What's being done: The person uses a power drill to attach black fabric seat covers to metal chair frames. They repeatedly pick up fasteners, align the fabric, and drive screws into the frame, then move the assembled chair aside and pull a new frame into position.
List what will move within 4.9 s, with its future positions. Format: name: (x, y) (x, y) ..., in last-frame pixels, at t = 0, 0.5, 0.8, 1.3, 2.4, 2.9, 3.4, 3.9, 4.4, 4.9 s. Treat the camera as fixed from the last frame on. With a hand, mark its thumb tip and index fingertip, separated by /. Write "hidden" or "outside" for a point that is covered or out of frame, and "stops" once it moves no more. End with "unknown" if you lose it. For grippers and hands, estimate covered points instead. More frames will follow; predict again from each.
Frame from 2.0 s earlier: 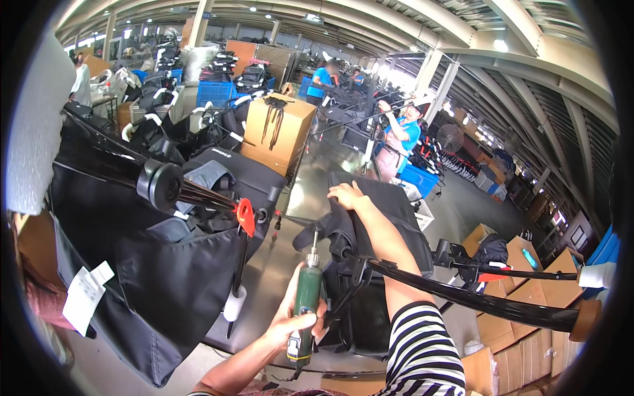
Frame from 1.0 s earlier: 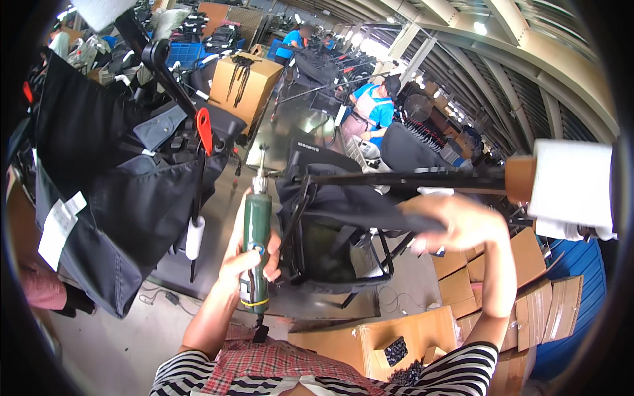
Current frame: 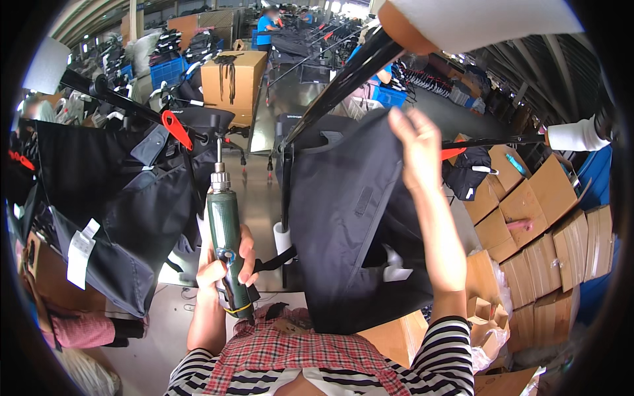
green power drill: (225, 230) (236, 231) (234, 234) (235, 233) (285, 246) (305, 254) (314, 248) (308, 253) (316, 251) (325, 294)
black chair frame with foam-wrapped handle: (317, 144) (317, 144) (317, 144) (317, 144) (329, 130) (327, 128) (336, 123) (333, 128) (329, 125) (335, 140)
black fabric seat cover: (352, 223) (345, 213) (344, 207) (348, 202) (367, 219) (370, 217) (376, 222) (374, 221) (376, 216) (343, 226)
small black fastener: (219, 134) (238, 133) (242, 138) (247, 130) (341, 126) (345, 123) (353, 120) (354, 121) (351, 118) hidden
left hand: (221, 267)/(238, 217) (229, 270)/(239, 207) (228, 275)/(244, 212) (230, 278)/(231, 188) (283, 326)/(289, 189) (324, 318)/(298, 190) (321, 308)/(317, 187) (294, 313)/(330, 203) (316, 309)/(323, 198) (301, 350)/(337, 241)
right hand: (389, 114)/(386, 104) (365, 97)/(368, 94) (365, 100)/(370, 87) (369, 99)/(360, 88) (360, 120)/(344, 84) (363, 121)/(348, 84) (371, 120)/(359, 91) (373, 122)/(359, 91) (370, 121)/(354, 94) (441, 164)/(438, 146)

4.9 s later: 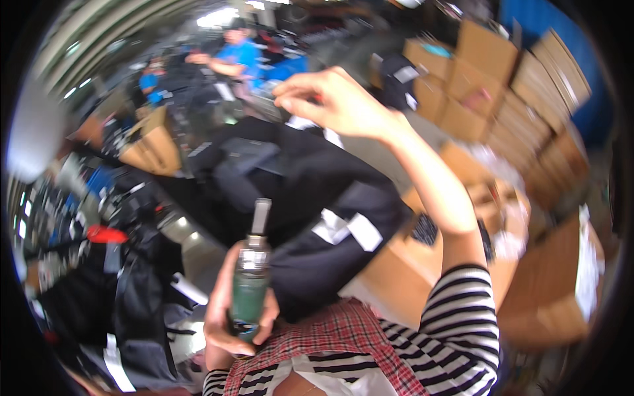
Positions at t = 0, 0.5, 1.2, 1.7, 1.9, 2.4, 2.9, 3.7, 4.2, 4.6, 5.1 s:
green power drill: (249, 292) (242, 281) (261, 280) (253, 289) (242, 294) (235, 302) (140, 283) (150, 265) (160, 264) (154, 249) (140, 231)
black chair frame with foam-wrapped handle: (213, 158) (213, 158) (213, 158) (213, 158) (213, 158) (213, 158) (213, 158) (187, 154) (183, 152) (190, 146) (190, 144)
black fabric seat cover: (292, 208) (292, 208) (292, 208) (292, 208) (292, 208) (292, 208) (292, 208) (314, 200) (309, 199) (286, 200) (298, 205)
small black fastener: hidden (444, 223) (447, 214) (273, 185) (253, 192) (245, 202) (91, 190) (118, 179) (116, 181) hidden hidden
left hand: (255, 348)/(239, 240) (245, 326)/(241, 245) (271, 321)/(250, 239) (274, 346)/(251, 245) (266, 351)/(241, 249) (247, 363)/(236, 254) (149, 338)/(135, 242) (154, 305)/(147, 232) (169, 299)/(149, 235) (163, 281)/(146, 225) (147, 242)/(115, 204)
right hand: (290, 108)/(280, 94) (445, 226)/(445, 223) (445, 216)/(449, 212) (283, 194)/(273, 180) (264, 198)/(249, 186) (258, 205)/(241, 195) (204, 316)/(183, 291) (212, 154)/(210, 144) (178, 164)/(170, 154) (159, 185)/(123, 175) (177, 171)/(177, 162)

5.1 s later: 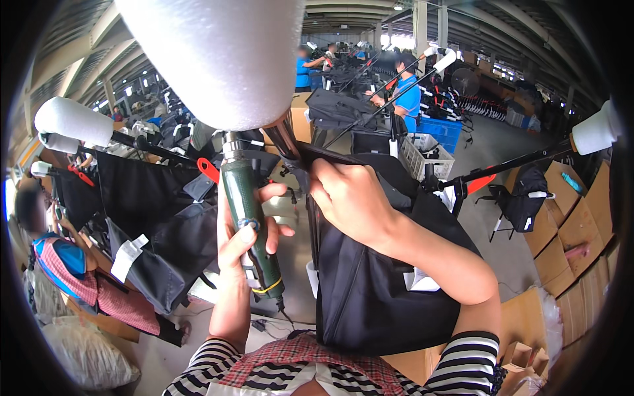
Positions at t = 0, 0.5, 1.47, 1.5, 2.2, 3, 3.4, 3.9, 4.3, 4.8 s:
green power drill: (247, 211) (264, 205) (280, 273) (280, 273) (288, 275) (283, 281) (287, 279) (303, 278) (278, 286) (293, 292)
black chair frame with foam-wrapped handle: (342, 173) (349, 175) (360, 169) (361, 169) (359, 173) (357, 172) (354, 166) (358, 171) (364, 174) (371, 243)
black fabric seat cover: (381, 267) (378, 279) (365, 272) (365, 272) (366, 274) (368, 282) (370, 279) (375, 282) (382, 276) (405, 290)
left hand: (251, 229)/(236, 168) (273, 221)/(247, 158) (295, 318)/(279, 229) (297, 318)/(280, 229) (312, 315)/(285, 229) (271, 304)/(307, 245) (282, 303)/(304, 247) (318, 303)/(300, 228) (267, 306)/(295, 254) (287, 344)/(306, 330)
right hand: (314, 185)/(319, 179) (319, 189)/(326, 180) (315, 183)/(310, 162) (315, 183)/(311, 162) (316, 180)/(310, 159) (312, 181)/(305, 159) (315, 179)/(307, 155) (315, 180)/(309, 158) (322, 194)/(321, 156) (498, 317)/(500, 305)

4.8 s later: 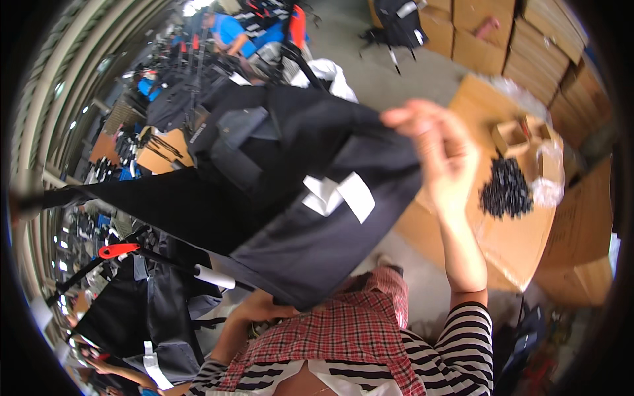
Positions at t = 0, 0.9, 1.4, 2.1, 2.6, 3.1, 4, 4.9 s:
green power drill: (220, 282) (247, 269) (237, 257) (216, 222) (210, 217) (212, 218) (217, 212) (222, 213)
black fabric seat cover: (292, 188) (236, 105) stops
black strap with buckle: hidden (347, 215) (400, 240) (382, 226) (329, 172) (337, 132) (293, 109) (331, 175)
left hand: (294, 315)/(295, 288) (232, 314)/(257, 271) (228, 299)/(242, 228) (210, 266)/(211, 181) (212, 258)/(206, 182) (220, 258)/(198, 173) (225, 250)/(206, 167) (235, 251)/(215, 160)
right hand: (418, 119)/(407, 106) (399, 187)/(386, 185) (535, 238)/(532, 220) (545, 210)/(542, 199) (324, 102)/(325, 99) (284, 88)/(288, 83) (281, 95)/(284, 89) (300, 87)/(310, 73)

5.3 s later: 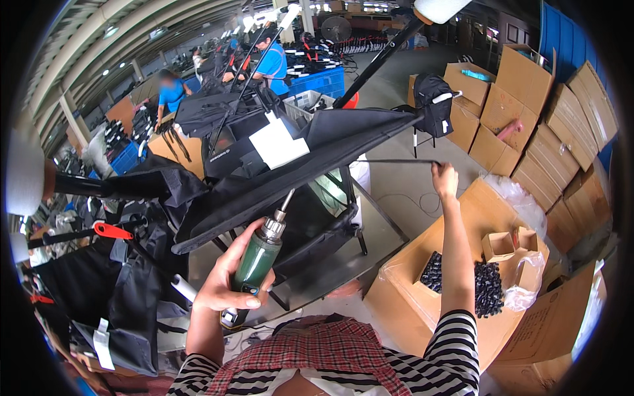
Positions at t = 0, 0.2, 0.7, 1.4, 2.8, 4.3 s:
green power drill: (254, 267) (262, 279) (262, 364) (264, 373) (239, 352) (252, 306)
black chair frame with foam-wrapped handle: (277, 183) (277, 183) (239, 213) (154, 246) (132, 259) (132, 259)
black fabric seat cover: (287, 173) (287, 173) (301, 249) (184, 289) (120, 302) (120, 302)
black strap with buckle: (391, 161) (398, 181) hidden hidden hidden hidden
black chair frame with fabric seat: hidden hidden hidden hidden (102, 163) (224, 121)
left hand: (261, 307)/(262, 221) (273, 318)/(272, 240) (292, 358)/(290, 330) (276, 352)/(271, 337) (247, 356)/(241, 343) (252, 296)/(248, 303)
right hand: (434, 166)/(441, 168) (432, 191)/(439, 196) (367, 167)/(364, 175) (276, 187)/(263, 209) (104, 226)/(92, 200) (240, 126)/(255, 132)

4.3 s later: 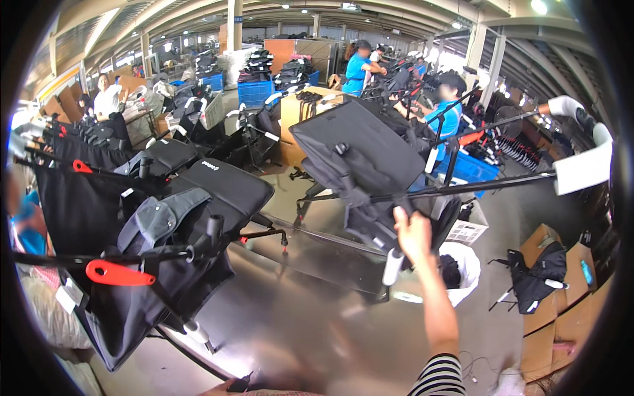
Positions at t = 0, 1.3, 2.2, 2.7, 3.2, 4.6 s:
green power drill: (240, 384) outside outside outside outside outside
black chair frame with fabric seat: (381, 178) (352, 309) (367, 303) stops
left hand: (248, 385)/(239, 370) outside outside outside outside outside
right hand: (396, 210)/(405, 225) (257, 373)/(277, 380) outside outside outside outside/(283, 389)

